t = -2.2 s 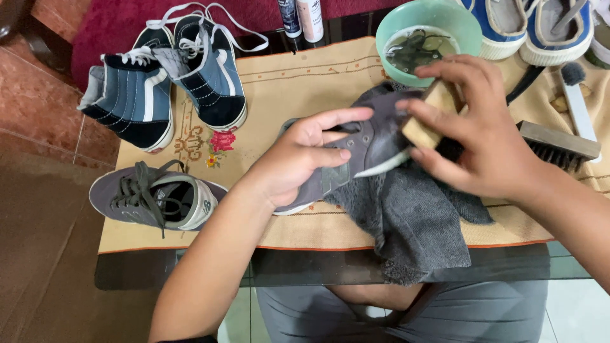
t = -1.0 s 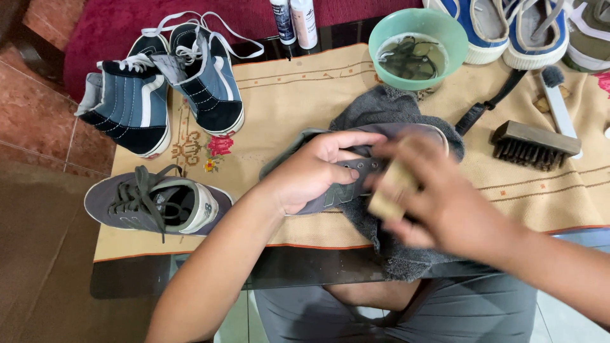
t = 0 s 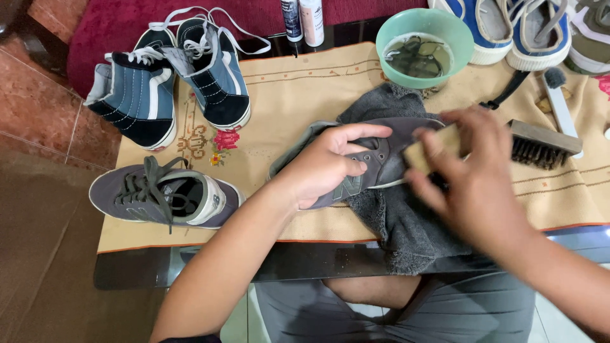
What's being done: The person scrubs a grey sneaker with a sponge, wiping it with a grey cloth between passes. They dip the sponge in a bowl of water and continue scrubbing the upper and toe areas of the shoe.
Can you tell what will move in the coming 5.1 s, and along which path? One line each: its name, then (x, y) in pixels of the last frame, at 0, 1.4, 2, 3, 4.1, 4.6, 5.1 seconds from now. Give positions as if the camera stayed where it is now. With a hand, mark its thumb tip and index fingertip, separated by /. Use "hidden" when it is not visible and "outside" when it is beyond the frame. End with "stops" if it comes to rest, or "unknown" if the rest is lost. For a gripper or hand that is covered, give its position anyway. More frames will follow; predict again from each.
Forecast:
wooden brush with pale bristles: (438, 148) (420, 165) (420, 164) (436, 123) (407, 154) (410, 155) (420, 143)
left hand: (363, 174)/(393, 133) (362, 170)/(388, 128) (361, 169)/(389, 130) (368, 168)/(383, 112) (362, 170)/(381, 113) (361, 171)/(383, 119) (364, 172)/(387, 124)
right hand: (405, 176)/(418, 141) (390, 191)/(402, 160) (397, 190)/(398, 154) (414, 160)/(407, 118) (405, 185)/(385, 146) (405, 193)/(385, 164) (400, 181)/(393, 145)

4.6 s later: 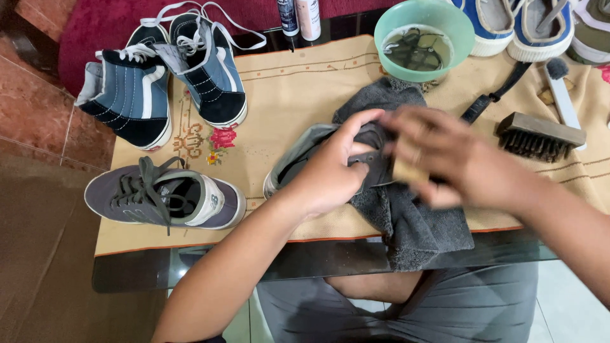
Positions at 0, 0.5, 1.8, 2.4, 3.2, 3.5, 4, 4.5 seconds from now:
wooden brush with pale bristles: (413, 152) (423, 140) (410, 177) (422, 160) (409, 174) (410, 176) (410, 166) (428, 131)
left hand: (362, 169)/(384, 116) (365, 171)/(388, 120) (361, 172)/(388, 128) (362, 170)/(386, 129) (359, 170)/(391, 134) (362, 167)/(391, 130) stops
right hand: (408, 192)/(387, 162) (403, 180)/(395, 143) (387, 212)/(396, 173) (396, 199)/(407, 159) (395, 211)/(389, 175) (397, 206)/(392, 168) (396, 207)/(388, 166) (402, 173)/(398, 131)

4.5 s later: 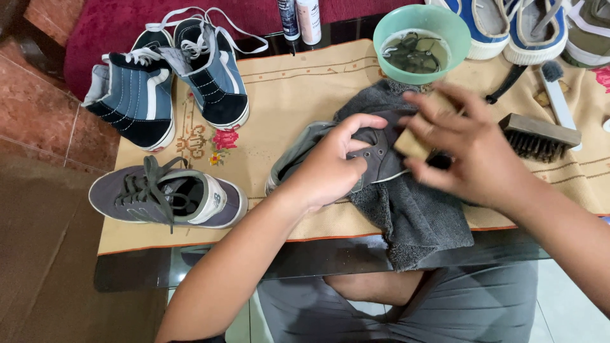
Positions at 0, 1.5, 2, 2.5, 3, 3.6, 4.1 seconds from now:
wooden brush with pale bristles: (424, 128) (407, 149) (421, 136) (406, 167) (424, 158) (413, 171) (420, 159)
right hand: (400, 169)/(395, 128) (395, 189)/(384, 147) (398, 174)/(400, 128) (385, 199)/(396, 160) (388, 194)/(411, 158) (387, 200)/(403, 162) (400, 193)/(404, 149)

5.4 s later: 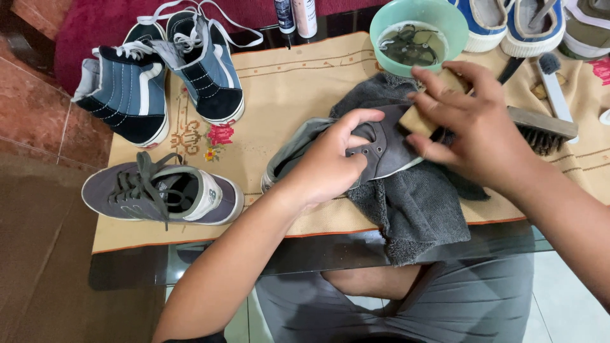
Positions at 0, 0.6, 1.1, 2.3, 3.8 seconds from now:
wooden brush with pale bristles: (432, 105) (421, 121) (416, 143) (508, 92) (403, 160)
right hand: (404, 144)/(406, 105) (406, 158)/(396, 120) (405, 169)/(396, 136) (497, 92)/(499, 61) (381, 191)/(390, 161)

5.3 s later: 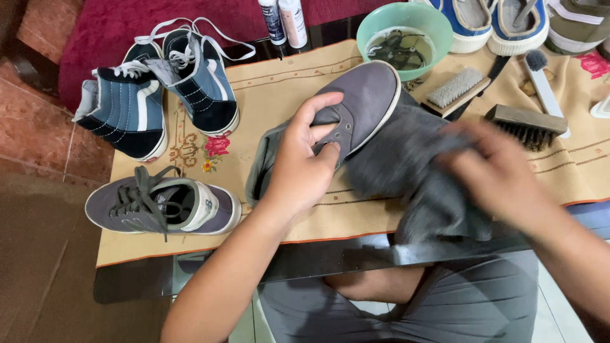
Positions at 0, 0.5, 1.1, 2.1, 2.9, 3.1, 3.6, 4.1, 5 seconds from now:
grey sneaker without laces: (329, 129) (339, 137) (336, 140) (337, 113) (348, 141) (350, 140) (356, 139) (355, 124) (350, 140)
dark grey cloth: (424, 171) (421, 120) (395, 145) (476, 148) (399, 147) (405, 146) (445, 109) (486, 107) (433, 118)
left hand: (332, 148)/(343, 99) (347, 163)/(363, 104) (345, 156)/(354, 99) (338, 140)/(328, 83) (353, 157)/(375, 109) (354, 156)/(374, 115) (360, 161)/(381, 121) (358, 148)/(353, 96) (370, 176)/(390, 108)
right hand: (443, 158)/(434, 141) (416, 95)/(435, 70) (390, 150)/(400, 123) (505, 104)/(487, 89) (394, 135)/(391, 119) (405, 140)/(400, 117) (452, 70)/(482, 42) (497, 94)/(469, 24) (433, 75)/(465, 47)

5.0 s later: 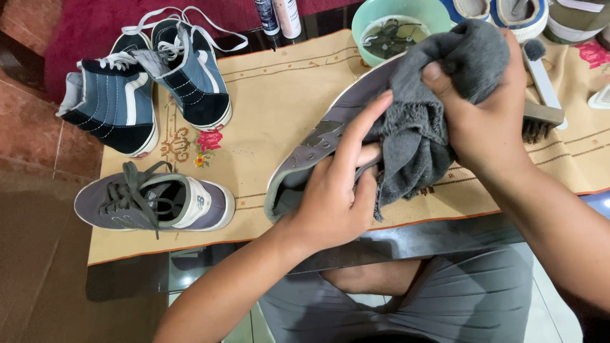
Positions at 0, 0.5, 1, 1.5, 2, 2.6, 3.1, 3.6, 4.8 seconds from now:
grey sneaker without laces: (343, 133) (351, 107) (330, 100) (319, 94) (334, 108) (353, 130) (354, 136) (367, 132) (361, 136)
wooden brush with pale bristles: (445, 82) (445, 82) (445, 82) (445, 82) (445, 82) (457, 74) (482, 33) outside (404, 15)
dark grey cloth: (429, 110) (501, 100) (527, 135) (420, 187) (427, 183) stops
left hand: (364, 170)/(384, 99) (348, 141)/(321, 68) (330, 129)/(300, 59) (297, 111)/(275, 53) (268, 94)/(303, 52) (339, 164)/(360, 89) (349, 119)/(352, 81) (369, 130)/(367, 115) (345, 158)/(368, 113)
right hand: (429, 65)/(463, 35) (554, 8)/(519, 5) (477, 129)/(468, 106) (390, 162)/(352, 133) (448, 93)/(425, 74) (424, 106)/(461, 62) (451, 93)/(481, 3) (449, 70)/outside (400, 58)/(379, 15)

